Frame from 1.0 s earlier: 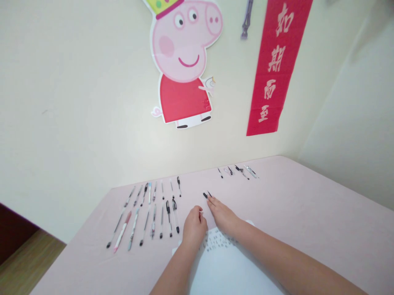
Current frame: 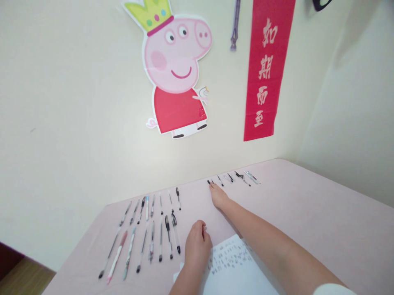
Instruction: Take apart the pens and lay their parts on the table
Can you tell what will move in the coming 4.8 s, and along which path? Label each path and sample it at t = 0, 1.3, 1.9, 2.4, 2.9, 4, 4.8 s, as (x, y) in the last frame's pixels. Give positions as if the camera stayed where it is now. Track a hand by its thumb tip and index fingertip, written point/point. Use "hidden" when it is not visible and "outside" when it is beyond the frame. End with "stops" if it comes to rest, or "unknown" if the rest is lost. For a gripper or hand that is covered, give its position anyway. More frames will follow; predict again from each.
right hand: (214, 192)/(209, 185) (214, 190)/(209, 184) (214, 189)/(210, 183) (211, 214)/(208, 210) (216, 246)/(218, 238) (206, 256)/(205, 250) (212, 222)/(206, 218)

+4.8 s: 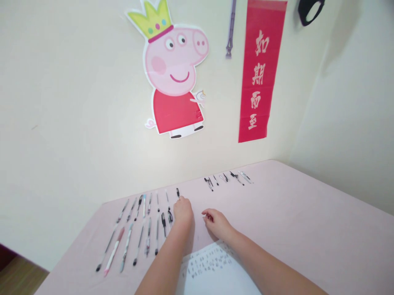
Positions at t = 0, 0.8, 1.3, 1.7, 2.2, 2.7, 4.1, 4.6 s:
clear pen with black grip: (179, 194) (208, 221) (198, 232) (197, 245) stops
clear pen cap with black clip: (178, 191) (211, 205) (201, 214) (201, 216) (199, 220) (199, 219) (202, 221) hidden
left hand: (185, 205)/(187, 206) (208, 236)/(203, 228) (204, 225)/(203, 228) (204, 226)/(203, 229) (201, 223)/(202, 229) (202, 223)/(204, 228) (199, 223)/(200, 226) (204, 227)/(200, 230)
right hand: (206, 219)/(201, 215) (209, 203)/(207, 205) (201, 216)/(197, 218) (200, 218)/(199, 220) (199, 220)/(199, 224) (200, 218)/(199, 221) (204, 217)/(201, 220) (197, 219)/(201, 222)

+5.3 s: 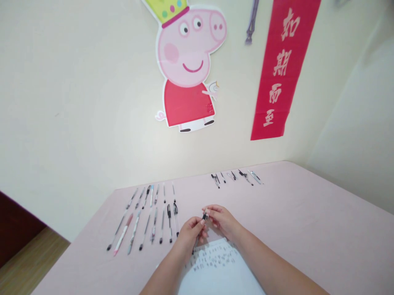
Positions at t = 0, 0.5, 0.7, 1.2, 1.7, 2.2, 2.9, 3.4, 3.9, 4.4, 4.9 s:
right hand: (205, 211)/(204, 211) (205, 211)/(205, 211) (205, 213)/(208, 215) (205, 213)/(206, 215) (205, 213)/(206, 213) (206, 212)/(205, 212) (205, 212)/(207, 214) (209, 207)/(209, 207) (210, 217)/(208, 216) (210, 219)/(208, 220) (208, 210)/(207, 213)

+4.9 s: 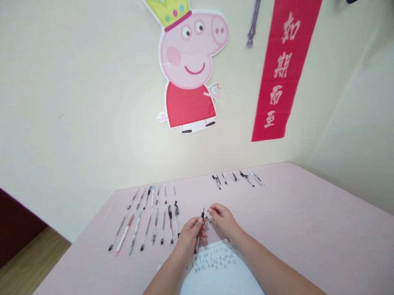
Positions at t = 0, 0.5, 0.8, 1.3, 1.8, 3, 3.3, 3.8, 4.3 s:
clear pen with black grip: (199, 232) (201, 233) (200, 233) (198, 227) (202, 222) (204, 221) (203, 220) (204, 220) (205, 213)
thin black ink refill: hidden (209, 210) (213, 209) (221, 217) (209, 218) (209, 213) (208, 211) stops
left hand: (204, 218)/(206, 221) (208, 222)/(209, 225) (210, 225)/(210, 230) (206, 224)/(205, 220) (201, 228)/(204, 215) (203, 239)/(201, 211) (195, 235)/(199, 214) (195, 234)/(201, 217) (196, 236)/(201, 218)
right hand: (209, 211)/(209, 214) (209, 207)/(211, 209) (219, 197)/(219, 200) (219, 202)/(218, 203) (215, 216)/(212, 208) (206, 232)/(206, 220) (204, 236)/(202, 218) (209, 236)/(204, 219) (211, 231)/(205, 215)

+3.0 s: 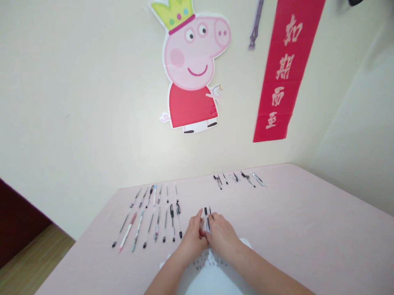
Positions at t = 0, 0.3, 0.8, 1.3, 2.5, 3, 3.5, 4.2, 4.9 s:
clear pen with black grip: (206, 220) (205, 219) (205, 219) (206, 212) (205, 187) (205, 182) stops
thin black ink refill: (211, 212) (210, 210) (210, 210) (212, 208) hidden hidden hidden (209, 182) (210, 181)
left hand: (204, 238)/(202, 210) (196, 233)/(201, 213) (197, 233)/(202, 216) stops
right hand: (208, 230)/(207, 219) (206, 234)/(204, 217) (210, 235)/(205, 218) (213, 230)/(207, 214) (211, 193)/(207, 185) (210, 187)/(207, 180) (208, 186)/(206, 180) (203, 198)/(206, 190) (201, 193)/(205, 187)

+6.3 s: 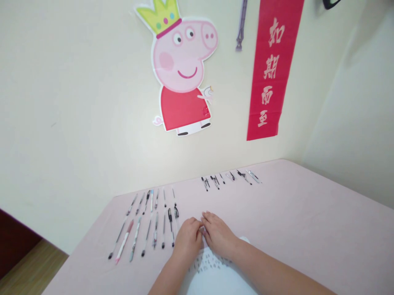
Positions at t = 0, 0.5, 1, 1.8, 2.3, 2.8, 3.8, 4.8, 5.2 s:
clear pen with black ends: (177, 219) (179, 213) (202, 219) (198, 231) (199, 239) (199, 239) (195, 234) (200, 236) (200, 236)
black-tipped pen cap: (176, 209) (178, 208) (207, 203) (204, 217) (206, 216) (215, 203) (205, 219) (209, 222) (209, 222)
left hand: (197, 230)/(204, 230) (181, 226)/(181, 219) (201, 222)/(199, 216) (207, 222)/(204, 227) (210, 227)/(208, 228) (208, 227)/(208, 228) (203, 220)/(202, 222) (206, 223)/(207, 228) (206, 224)/(207, 228)
right hand: (205, 231)/(200, 219) (205, 232)/(200, 218) (208, 207)/(204, 211) (206, 211)/(206, 219) (207, 209)/(206, 216) (219, 198)/(217, 204) (211, 217)/(206, 214) (205, 212)/(204, 213) (205, 212)/(205, 214)

